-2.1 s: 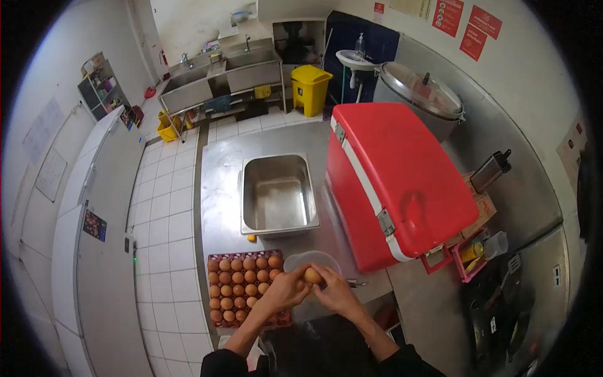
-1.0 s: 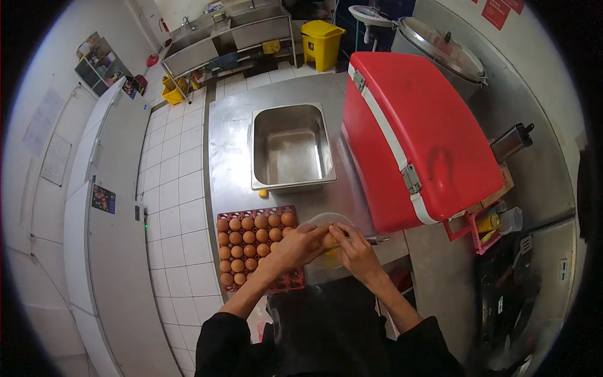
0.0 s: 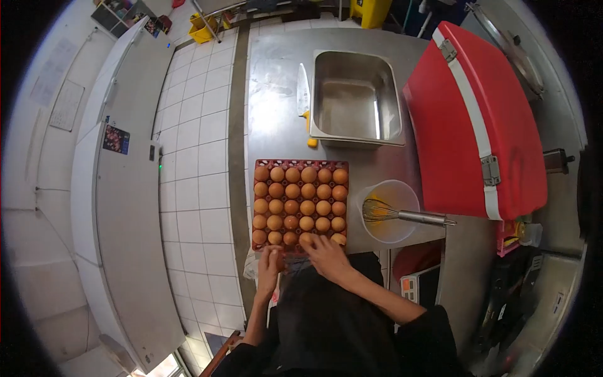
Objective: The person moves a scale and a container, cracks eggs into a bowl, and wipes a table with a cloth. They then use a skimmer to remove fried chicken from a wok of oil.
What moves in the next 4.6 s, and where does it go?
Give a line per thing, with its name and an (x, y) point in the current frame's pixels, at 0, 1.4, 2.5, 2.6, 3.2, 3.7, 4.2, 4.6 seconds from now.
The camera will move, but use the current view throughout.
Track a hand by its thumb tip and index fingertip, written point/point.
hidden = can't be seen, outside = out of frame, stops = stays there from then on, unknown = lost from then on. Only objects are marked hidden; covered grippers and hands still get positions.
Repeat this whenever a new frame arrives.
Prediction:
brown egg: (279, 262) (412, 217) (387, 233) (386, 233) (273, 270) (263, 254) (372, 226) (409, 215)
brown egg: (305, 239) (416, 214) (407, 220) (402, 225) hidden hidden hidden hidden
brown egg: (290, 238) (290, 238) (290, 238) (290, 238) (290, 238) (326, 230) (378, 215) (406, 213)
left hand: (280, 249)/(283, 249) (416, 223)/(417, 198) (393, 229)/(404, 207) (390, 235)/(398, 211) (280, 262)/(270, 256) (267, 250)/(262, 242) (388, 228)/(378, 205) (417, 218)/(417, 196)
right hand: (316, 252)/(306, 238) (426, 210)/(413, 201) (413, 229)/(413, 200) (409, 235)/(407, 205) (302, 256)/(293, 240) (291, 242)/(282, 231) (398, 213)/(379, 203) (426, 209)/(413, 200)

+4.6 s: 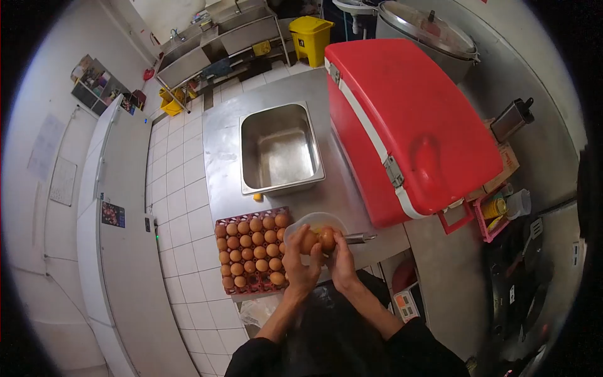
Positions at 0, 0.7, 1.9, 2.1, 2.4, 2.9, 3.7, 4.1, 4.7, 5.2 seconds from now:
brown egg: (308, 241) (312, 254) (247, 298) (235, 305) (217, 307) (228, 267) (302, 250) (301, 255) (298, 255) (239, 298)
brown egg: (326, 238) (329, 250) (260, 283) (259, 282) (258, 280) hidden hidden hidden hidden hidden
brown egg: (240, 281) (240, 281) (240, 281) (240, 281) (236, 280) (277, 255) (320, 242) (320, 246) (310, 243) (243, 285)
left hand: (321, 242)/(309, 223) (319, 259)/(323, 238) (255, 293)/(245, 284) (241, 300)/(232, 294) (220, 300)/(216, 295) (239, 268)/(222, 254) (312, 253)/(301, 232) (313, 254)/(312, 234) (307, 256)/(306, 233) (246, 291)/(236, 284)
right hand: (338, 231)/(325, 226) (327, 257)/(319, 231) (258, 287)/(252, 274) (249, 288)/(241, 273) (236, 284)/(225, 278) (280, 247)/(266, 246) (331, 233)/(319, 229) (321, 251)/(321, 234) (328, 250)/(314, 230) (253, 287)/(242, 273)

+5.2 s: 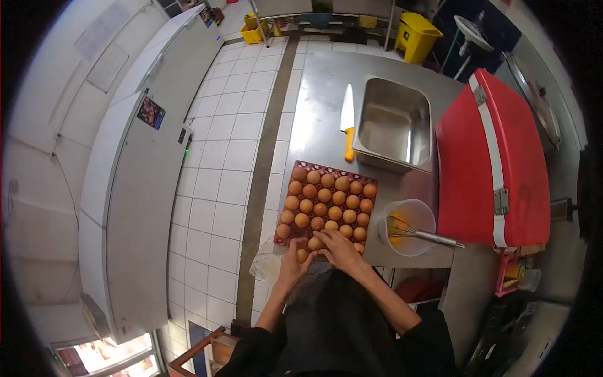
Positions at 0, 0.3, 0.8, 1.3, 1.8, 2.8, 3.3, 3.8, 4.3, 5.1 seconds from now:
brown egg: (301, 255) (272, 262) (268, 241) (415, 236) (421, 237) (320, 252) (274, 258) (279, 245) (309, 241) (422, 235)
brown egg: (283, 231) (282, 231) (302, 220) (412, 238) (425, 236) (333, 241) hidden hidden hidden (316, 241)
brown egg: (287, 217) (287, 217) (287, 217) (287, 217) (287, 217) (287, 217) (287, 217) (287, 218) (359, 221) (433, 237)
left hand: (314, 250)/(304, 238) (284, 257)/(273, 247) (274, 244)/(261, 228) (419, 241)/(422, 220) (425, 244)/(437, 223) (333, 249)/(325, 231) (284, 254)/(273, 243) (290, 239)/(281, 230) (320, 244)/(306, 220) (429, 240)/(438, 218)
right hand: (322, 248)/(318, 229) (285, 244)/(280, 229) (307, 222)/(300, 221) (436, 238)/(421, 225) (432, 240)/(433, 224) (347, 248)/(340, 224) (291, 223)/(294, 213) (296, 223)/(297, 210) (375, 213)/(354, 207) (434, 235)/(431, 223)

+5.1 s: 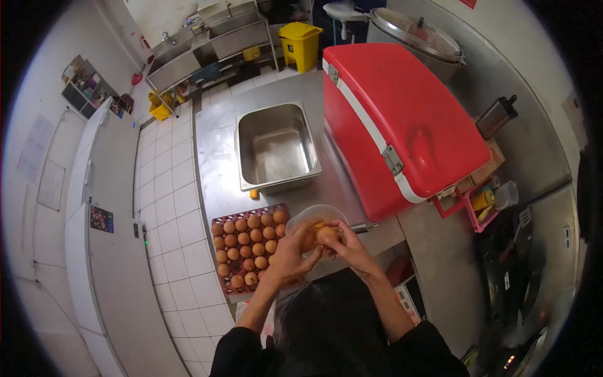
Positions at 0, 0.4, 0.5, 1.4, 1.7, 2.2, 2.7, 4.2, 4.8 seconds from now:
brown egg: (307, 240) (300, 239) (297, 239) (217, 297) (221, 299) (221, 289) (289, 243) (304, 243) (213, 280)
brown egg: (326, 236) (319, 230) (315, 230) (220, 285) (222, 284) (224, 283) stops
brown egg: (236, 268) hidden hidden hidden hidden (225, 264) (316, 239) (320, 233) (220, 269)
left hand: (319, 241)/(316, 218) (312, 240)/(312, 217) (308, 241)/(308, 216) (221, 291)/(210, 284) (226, 293)/(217, 289) (226, 288)/(215, 279) (300, 245)/(282, 226) (313, 243)/(309, 225) (216, 274)/(210, 266)
right hand: (327, 232)/(325, 222) (326, 239)/(320, 215) (327, 238)/(318, 213) (215, 275)/(212, 269) (214, 273)/(214, 266) (227, 259)/(216, 252) (327, 229)/(313, 224) (338, 235)/(323, 216) (235, 269)/(228, 257)

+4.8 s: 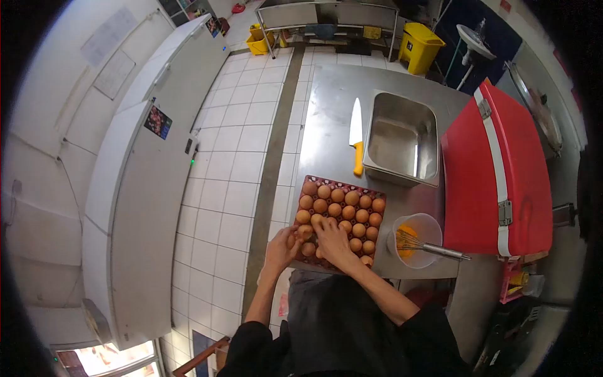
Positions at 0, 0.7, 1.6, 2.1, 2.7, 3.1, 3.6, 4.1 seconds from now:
brown egg: (291, 241) (299, 233) (438, 242) (429, 244) (425, 242) (420, 242) (414, 244) (305, 247)
brown egg: (333, 240) (325, 240) (440, 245) (441, 244) (434, 242) (429, 242) (425, 242) (319, 237)
left hand: (298, 236)/(294, 225) (307, 234)/(301, 222) (443, 249)/(444, 230) (434, 249)/(443, 231) (433, 248)/(435, 231) (428, 248)/(432, 229) (419, 251)/(428, 231) (316, 243)/(315, 228)
right hand: (318, 238)/(318, 223) (327, 241)/(333, 224) (451, 242)/(441, 232) (450, 241)/(444, 235) (437, 248)/(441, 228) (438, 248)/(438, 229) (438, 250)/(438, 227) (333, 244)/(327, 223)

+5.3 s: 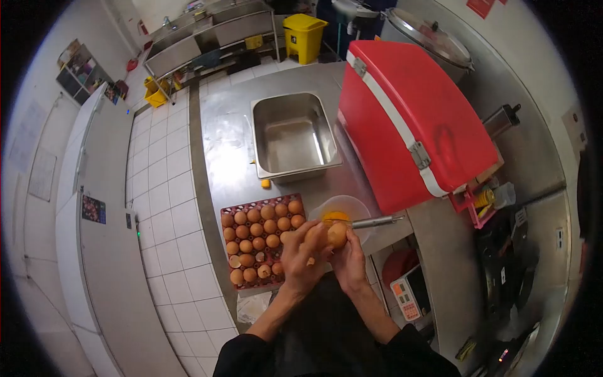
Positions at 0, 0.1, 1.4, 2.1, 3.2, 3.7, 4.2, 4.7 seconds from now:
brown egg: (316, 238) (327, 236) hidden (241, 284) (335, 238) (347, 238) (301, 257) (264, 271)
brown egg: (336, 235) (341, 233) (343, 224) hidden hidden hidden hidden hidden
brown egg: hidden hidden hidden (283, 252) (342, 233) (367, 231) (354, 223) (276, 256)
left hand: (327, 243)/(318, 224) (335, 243)/(328, 223) (335, 230)/(339, 209) (251, 278)/(241, 263) (339, 244)/(331, 224) (356, 240)/(360, 217) (348, 233)/(353, 211) (274, 264)/(264, 246)
right hand: (349, 228)/(330, 221) (354, 228)/(336, 221) (357, 236)/(348, 207) (284, 259)/(284, 242) (355, 232)/(337, 227) (364, 235)/(357, 220) (362, 233)/(359, 204) (288, 261)/(282, 240)

